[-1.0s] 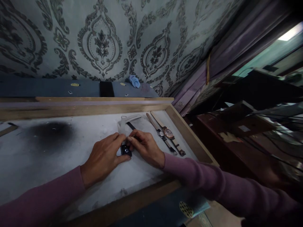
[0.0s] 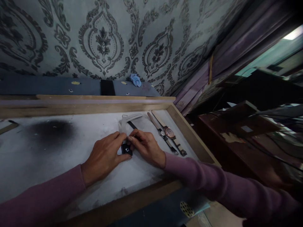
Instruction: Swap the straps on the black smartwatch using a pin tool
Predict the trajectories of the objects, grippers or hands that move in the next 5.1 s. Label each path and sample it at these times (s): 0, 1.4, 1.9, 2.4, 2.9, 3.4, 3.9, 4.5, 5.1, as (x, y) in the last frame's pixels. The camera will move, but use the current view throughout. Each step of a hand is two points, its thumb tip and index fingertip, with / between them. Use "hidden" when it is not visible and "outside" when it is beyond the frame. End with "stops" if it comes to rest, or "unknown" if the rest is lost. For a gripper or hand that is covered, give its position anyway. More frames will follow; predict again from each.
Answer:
black smartwatch body: (126, 149) (128, 153) (131, 140) (144, 135) (151, 133) (136, 151) (106, 129) (106, 133) (140, 128)
light gray strap with buckle: (123, 128) (129, 134) (125, 138) (110, 129) (138, 132) stops
left hand: (127, 155)/(126, 145) (126, 143)/(126, 139) (131, 136)/(126, 141) (122, 138)/(116, 137) (136, 128)/(132, 127) (137, 153)/(130, 146) (111, 129)/(104, 129) (111, 130)/(108, 129) (119, 126)/(123, 125)
right hand: (128, 137)/(130, 143) (131, 129)/(131, 139) (124, 144)/(127, 149) (136, 141)/(136, 137) (144, 141)/(139, 134) (131, 162)/(123, 136) (136, 142)/(128, 139) (114, 129)/(110, 129) (140, 129)/(139, 129)

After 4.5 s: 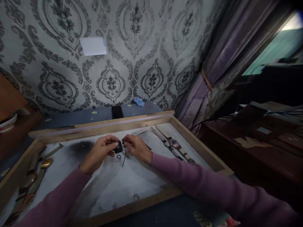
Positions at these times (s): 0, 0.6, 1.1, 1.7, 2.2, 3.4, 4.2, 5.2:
black smartwatch body: (118, 147) (143, 140) (143, 138) (144, 138) (142, 141) (145, 143) (143, 143) (142, 147)
left hand: (121, 143)/(119, 143) (127, 140)/(130, 139) (132, 147)/(138, 150) (133, 144)/(135, 147) (136, 142)/(137, 142) (126, 147)/(132, 154) (136, 145)/(134, 154) (134, 150)/(133, 158)
right hand: (124, 144)/(121, 144) (141, 140)/(143, 141) (144, 139)/(142, 138) (147, 139)/(144, 137) (145, 143)/(142, 139) (145, 147)/(143, 144) (142, 145)/(142, 145) (142, 149)/(137, 147)

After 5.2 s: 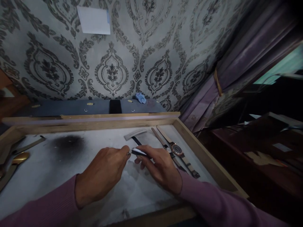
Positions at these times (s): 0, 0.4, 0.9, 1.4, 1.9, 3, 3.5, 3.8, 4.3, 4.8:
black smartwatch body: (139, 153) (137, 155) (138, 153) (133, 155) (135, 145) (138, 142) (135, 146) (132, 141) (140, 147) (141, 141)
light gray strap with buckle: (129, 153) (128, 153) (122, 163) (125, 168) (128, 174) (148, 157) (144, 150) (137, 134) (147, 137) (158, 133)
light gray strap with holes: (135, 134) (135, 134) (135, 134) (135, 134) (135, 134) (125, 118) (130, 137) (126, 132) (134, 141) (113, 123)
left hand: (128, 154)/(126, 164) (123, 156)/(123, 163) (129, 154)/(125, 161) (134, 159)/(130, 164) (140, 151)/(137, 153) (132, 127)/(129, 132) (137, 142)/(127, 140) (133, 136)/(125, 137) (138, 149)/(129, 148) (134, 139)/(126, 132)
right hand: (139, 156)/(133, 152) (137, 157)/(133, 158) (136, 156)/(134, 159) (131, 158)/(136, 164) (134, 151)/(137, 155) (140, 147)/(136, 147) (139, 145)/(134, 143) (134, 154)/(133, 140) (140, 139)/(140, 145) (141, 145)/(138, 136)

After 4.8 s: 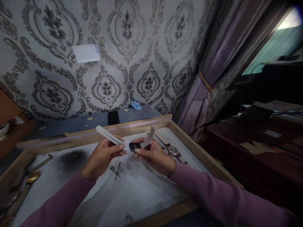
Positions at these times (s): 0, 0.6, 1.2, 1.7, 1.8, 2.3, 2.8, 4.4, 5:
black smartwatch body: (134, 147) (133, 148) (132, 151) (135, 149) (136, 149) (137, 150) (137, 148) (135, 149) (148, 166)
light gray strap with buckle: (148, 137) (148, 137) (144, 142) (144, 165) (146, 167) (149, 172) (150, 170) (137, 162) (152, 176)
light gray strap with holes: (109, 135) (110, 139) (114, 143) (116, 158) (117, 160) (122, 175) (122, 177) (126, 159) (133, 146)
left hand: (127, 146)/(122, 141) (126, 145)/(120, 147) (126, 148)/(121, 149) (129, 149)/(127, 149) (130, 150)/(128, 154) (130, 152)/(128, 156) (132, 152)/(130, 156) (126, 157)/(134, 147) (142, 147)/(136, 156)
right hand: (134, 151)/(133, 143) (132, 151)/(130, 145) (130, 155)/(131, 148) (133, 153)/(135, 147) (133, 152)/(135, 147) (135, 152)/(135, 153) (135, 150)/(133, 150) (133, 155)/(132, 153) (155, 183)/(152, 184)

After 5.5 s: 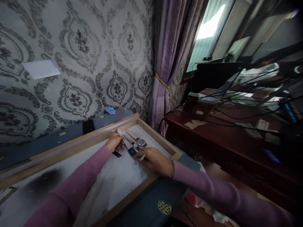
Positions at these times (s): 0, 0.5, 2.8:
light gray strap with holes: (114, 144) (122, 140) hidden
black watch strap: (117, 154) (117, 154) (104, 156)
right hand: (140, 160)/(132, 159) (145, 153)/(137, 155) (109, 163)/(106, 153)

